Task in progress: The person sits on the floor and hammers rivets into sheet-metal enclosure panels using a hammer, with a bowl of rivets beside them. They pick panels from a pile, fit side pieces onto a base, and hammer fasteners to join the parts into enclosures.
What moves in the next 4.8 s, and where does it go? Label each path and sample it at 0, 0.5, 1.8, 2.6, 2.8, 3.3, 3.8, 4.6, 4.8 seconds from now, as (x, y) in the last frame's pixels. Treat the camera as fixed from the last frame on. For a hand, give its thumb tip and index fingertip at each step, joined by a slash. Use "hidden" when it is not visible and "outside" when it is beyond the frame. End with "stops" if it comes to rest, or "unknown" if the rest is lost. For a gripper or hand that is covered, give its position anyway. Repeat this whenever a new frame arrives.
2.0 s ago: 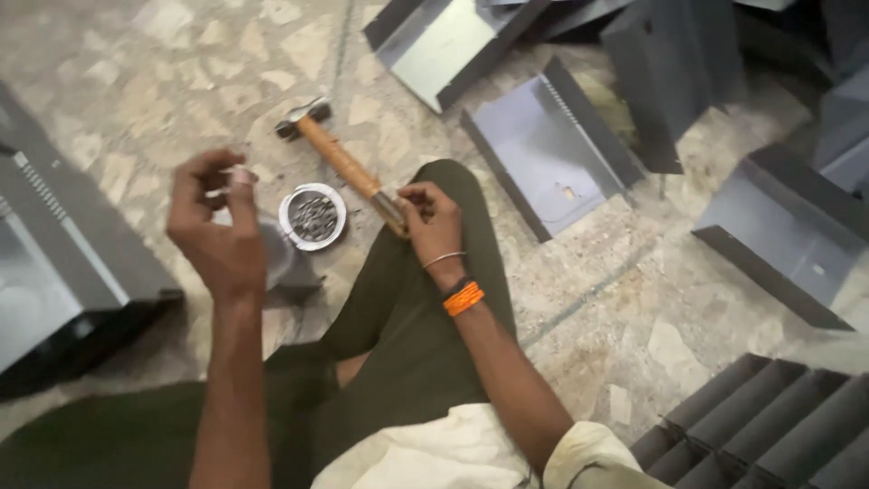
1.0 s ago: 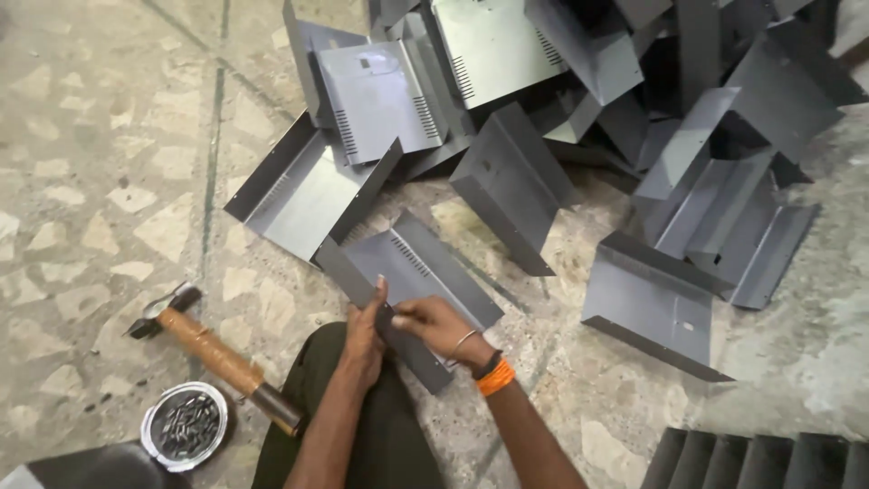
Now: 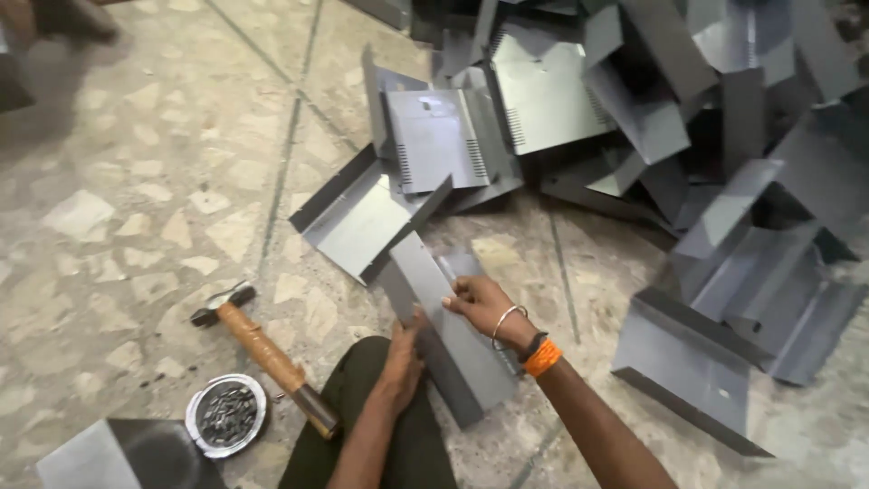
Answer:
grey vented metal panel: (441, 350) (442, 331) (452, 353) (464, 357) (459, 353) (436, 354) (440, 358) hidden hidden
grey vented metal panel: (448, 323) (456, 310) (442, 322) (442, 326) (437, 323) (423, 319) (432, 327) hidden hidden
grey vented metal panel: (369, 215) (369, 215) (463, 306) (466, 315) (461, 311) (437, 305) (447, 311) (447, 299) (454, 308)
grey vented metal panel: (434, 139) (426, 133) (556, 236) (563, 280) (568, 250) (461, 284) (464, 285) (468, 284) (474, 294)
grey vented metal panel: (394, 95) (394, 95) (394, 95) (394, 95) (394, 95) (394, 95) (384, 151) (353, 215) (353, 215)
grey vented metal panel: (489, 136) (489, 136) (489, 136) (489, 136) (489, 136) (489, 136) (489, 136) (430, 138) (425, 126)
left hand: (410, 310)/(414, 307) (449, 320)/(381, 312) (418, 318)/(422, 313) (453, 336)/(405, 309) (436, 321)/(400, 311) (418, 316)/(396, 304) (441, 317)/(381, 300) (429, 315)/(402, 311) (430, 317)/(403, 313)
right hand: (445, 298)/(456, 302) (417, 210)/(405, 208) (475, 299)/(482, 310) (539, 290)/(542, 287) (590, 243)/(594, 241) (468, 268)/(477, 275) (412, 175)/(438, 174) (438, 156)/(434, 164) (438, 107)/(431, 118)

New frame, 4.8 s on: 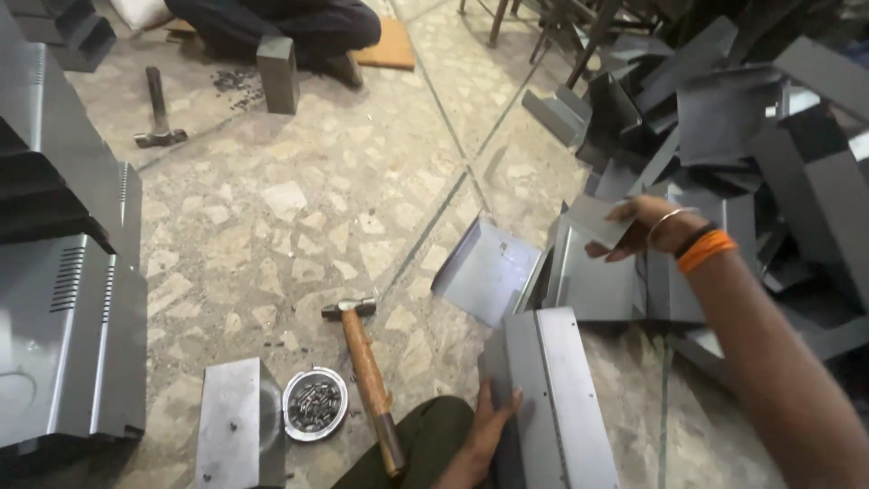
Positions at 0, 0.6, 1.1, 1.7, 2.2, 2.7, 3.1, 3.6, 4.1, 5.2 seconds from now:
grey vented metal panel: hidden (512, 468) (510, 461) (498, 468) (508, 476) (519, 484) outside outside outside (499, 412)
grey vented metal panel: hidden (505, 419) (514, 415) (495, 413) (504, 422) (514, 432) (523, 440) (529, 438) (543, 445) (478, 350)
grey vented metal panel: (530, 401) (531, 416) (536, 413) (521, 411) (532, 426) (543, 442) (550, 426) (554, 429) (566, 431) (496, 338)
grey vented metal panel: (573, 397) (573, 414) (577, 414) (561, 415) (558, 387) (595, 438) (597, 430) (601, 435) (610, 441) (537, 329)
grey vented metal panel: (486, 269) (486, 269) (486, 269) (486, 269) (485, 266) (637, 167) (753, 350) (689, 419) (708, 430) (611, 295)
grey vented metal panel: (597, 228) (634, 320) (613, 400) (612, 426) (608, 401) (646, 439) (645, 434) (650, 436) (662, 441) (573, 316)
left hand: (518, 397)/(488, 379) (512, 404)/(486, 380) (509, 402)/(488, 377) (499, 407)/(475, 383) (476, 391)/(501, 378) (498, 413)/(510, 401) (513, 406)/(504, 386) (521, 417)/(503, 391) (536, 430)/(510, 397) (493, 348)/(449, 335)
right hand: (613, 216)/(598, 222) (682, 419)/(673, 418) (627, 471)/(641, 484) (524, 248)/(528, 256) (434, 253)/(444, 255) (710, 204)/(704, 214) (841, 372)/(845, 388) (715, 437)/(710, 461) outside (586, 413)/(584, 409)

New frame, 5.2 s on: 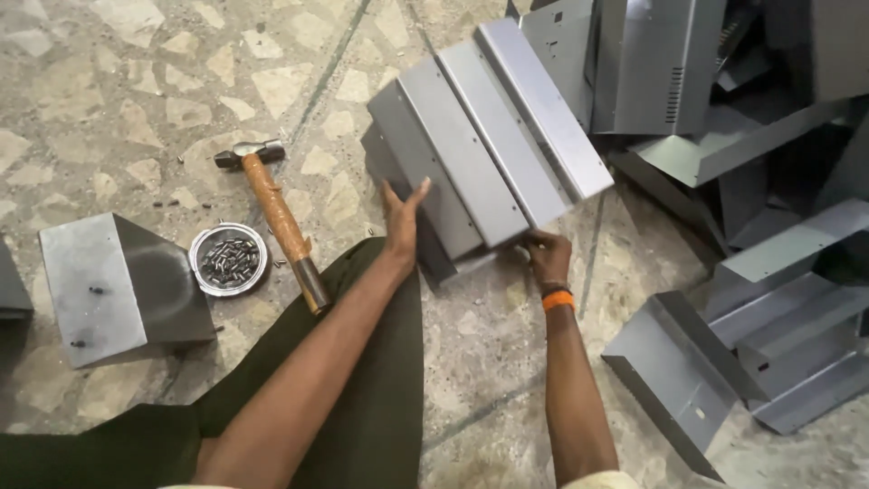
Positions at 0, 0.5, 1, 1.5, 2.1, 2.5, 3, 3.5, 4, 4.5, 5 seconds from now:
grey vented metal panel: (434, 244) (390, 187) (361, 167) stops
grey vented metal panel: (405, 183) (328, 105) (303, 100) stops
grey vented metal panel: (424, 170) (339, 93) (311, 77) stops
grey vented metal panel: (464, 152) (367, 80) (337, 58) stops
grey vented metal panel: (546, 109) (453, 41) (412, 1) stops
grey vented metal panel: (502, 133) (405, 59) (376, 32) stops
grey vented metal panel: (559, 54) (559, 54) (559, 54) (550, 52) (498, 75) (496, 88) (508, 115) (487, 85) (487, 85) (493, 78) (497, 107)
left hand: (426, 184)/(382, 181) (344, 139)/(318, 143) (322, 145)/(297, 141) (473, 208)/(452, 179) (477, 211)/(455, 181) (470, 206)/(450, 182) (429, 196)/(433, 183) (434, 194)/(440, 186) (434, 192)/(440, 184) (427, 195)/(430, 181) (428, 199)/(429, 186)
right hand: (525, 240)/(523, 237) (459, 180)/(456, 172) (457, 156)/(455, 146) (490, 109)/(492, 111) (519, 115)/(535, 94) (557, 118)/(559, 111) (574, 149)/(582, 143) (567, 93)/(569, 90) (544, 148)/(537, 147) (454, 140)/(458, 148) (455, 181)/(456, 189)

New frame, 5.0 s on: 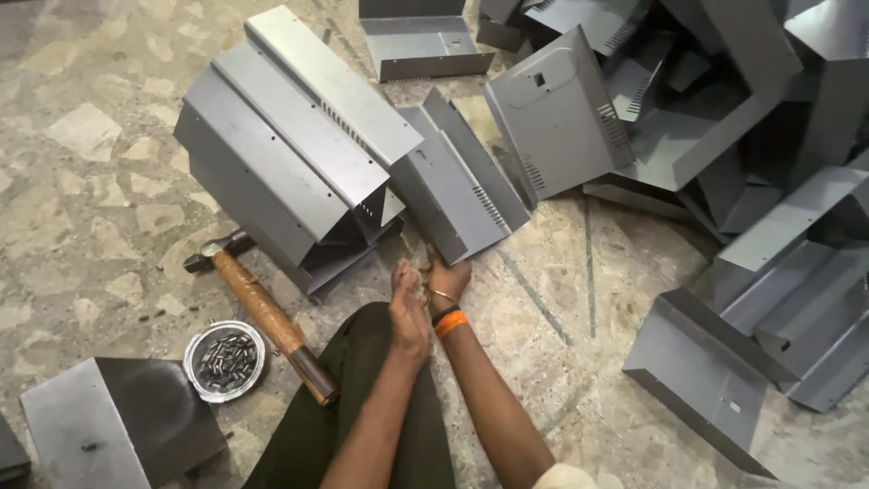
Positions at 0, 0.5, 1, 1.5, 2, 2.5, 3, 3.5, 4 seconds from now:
grey vented metal panel: (455, 177) (465, 195) (465, 195) (465, 195) (465, 195) (465, 195) hidden hidden hidden
grey vented metal panel: (557, 115) (559, 106) (565, 90) (462, 179) (489, 176) stops
grey vented metal panel: hidden hidden (736, 1) (736, 1) (736, 1) outside (666, 49) (600, 123) (567, 229)
left hand: (406, 279)/(404, 260) (420, 275)/(412, 259) (415, 264)/(427, 248) (406, 264)/(421, 250) (409, 266)/(426, 254) (413, 264)/(427, 253) (502, 227)/(455, 189) (517, 215)/(476, 165) (536, 210)/(524, 159)
right hand: (429, 247)/(433, 253) (525, 178)/(526, 173) (529, 146)/(530, 137) (469, 174)/(473, 169) (671, 132)/(708, 116) (706, 39)/outside (620, 99)/(618, 98) (544, 149)/(555, 154) (603, 164)/(610, 148)

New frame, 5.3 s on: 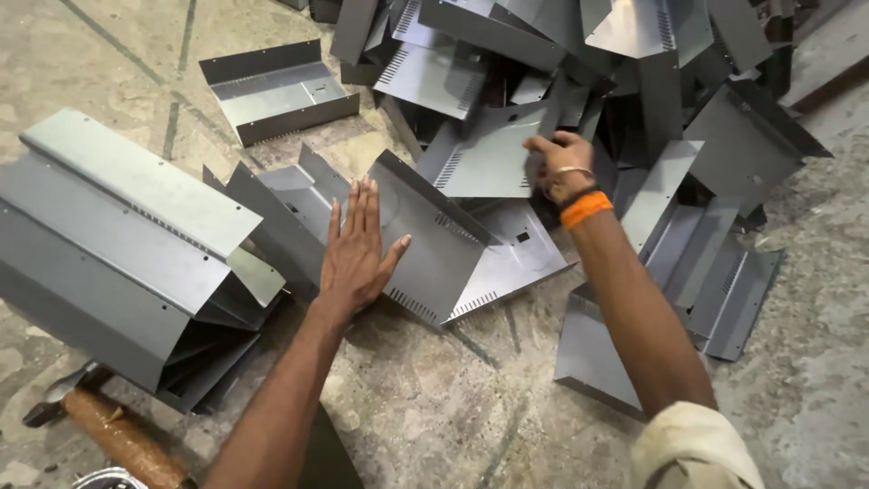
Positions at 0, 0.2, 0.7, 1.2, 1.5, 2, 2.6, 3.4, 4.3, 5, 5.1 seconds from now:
grey vented metal panel: (418, 238) (420, 246) (430, 271) (426, 289) (387, 275) (401, 311) (420, 295) (286, 227) (304, 234) stops
grey vented metal panel: (496, 149) (514, 156) (557, 196) (596, 278) (505, 283) (408, 289) (417, 267) (327, 175) stops
grey vented metal panel: (513, 254) (513, 254) (513, 254) (513, 254) (513, 254) (513, 254) (513, 254) (513, 254) (474, 394) (490, 425) (478, 429)
grey vented metal panel: (597, 353) (597, 353) (597, 353) (597, 353) (597, 353) (597, 353) (597, 353) (597, 353) (597, 353) (586, 362) (580, 385)
left hand: (407, 238)/(370, 184) (408, 242)/(375, 189) (401, 271)/(391, 243) (387, 270)/(383, 245) (365, 321)/(361, 323) (381, 325)/(389, 319) (409, 311)/(373, 308) (389, 284)/(336, 241) (453, 370)/(435, 353) (460, 409)/(432, 380) (452, 413)/(424, 384)
right hand: (526, 143)/(548, 134) (551, 154)/(579, 143) (609, 203)/(637, 197) (682, 326)/(685, 298) (588, 318)/(596, 281) (483, 273)/(483, 241) (484, 251)/(489, 245) (444, 205)/(440, 192) (460, 355)/(444, 347) (564, 324)/(579, 313) (571, 309)/(569, 288)

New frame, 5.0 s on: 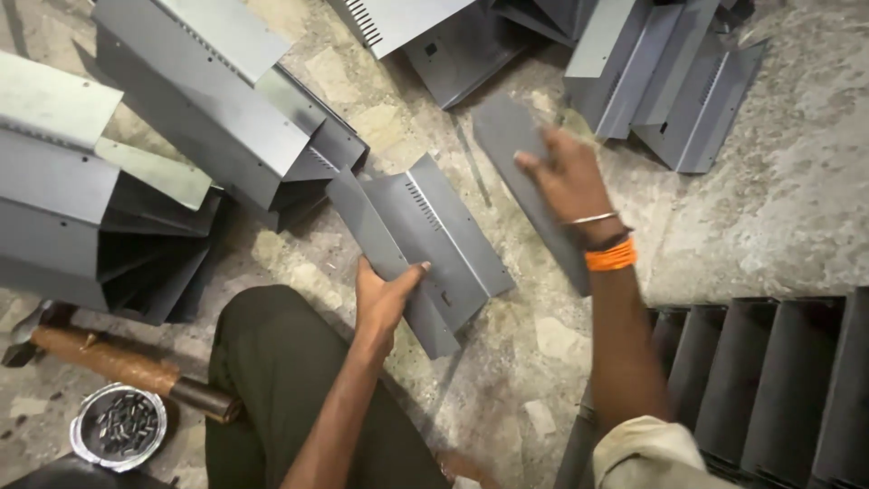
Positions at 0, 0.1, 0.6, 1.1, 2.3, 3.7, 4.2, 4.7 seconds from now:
grey vented metal panel: (57, 102) (57, 102) (57, 102) (57, 102) (57, 102) outside hidden hidden
grey vented metal panel: (421, 251) (407, 258) (345, 302) (347, 287) (182, 251) hidden hidden hidden
grey vented metal panel: (534, 183) (506, 191) (389, 272) (378, 259) (255, 196) (227, 241) stops
left hand: (421, 265)/(393, 245) (414, 270)/(385, 251) (389, 270)/(356, 262) (368, 269)/(352, 263) (341, 256)/(301, 240) (297, 273)/(286, 261) outside outside
right hand: (518, 160)/(533, 147) (513, 129)/(511, 107) (433, 171)/(421, 184) (466, 221)/(462, 212) (281, 190)/(292, 176) outside unknown

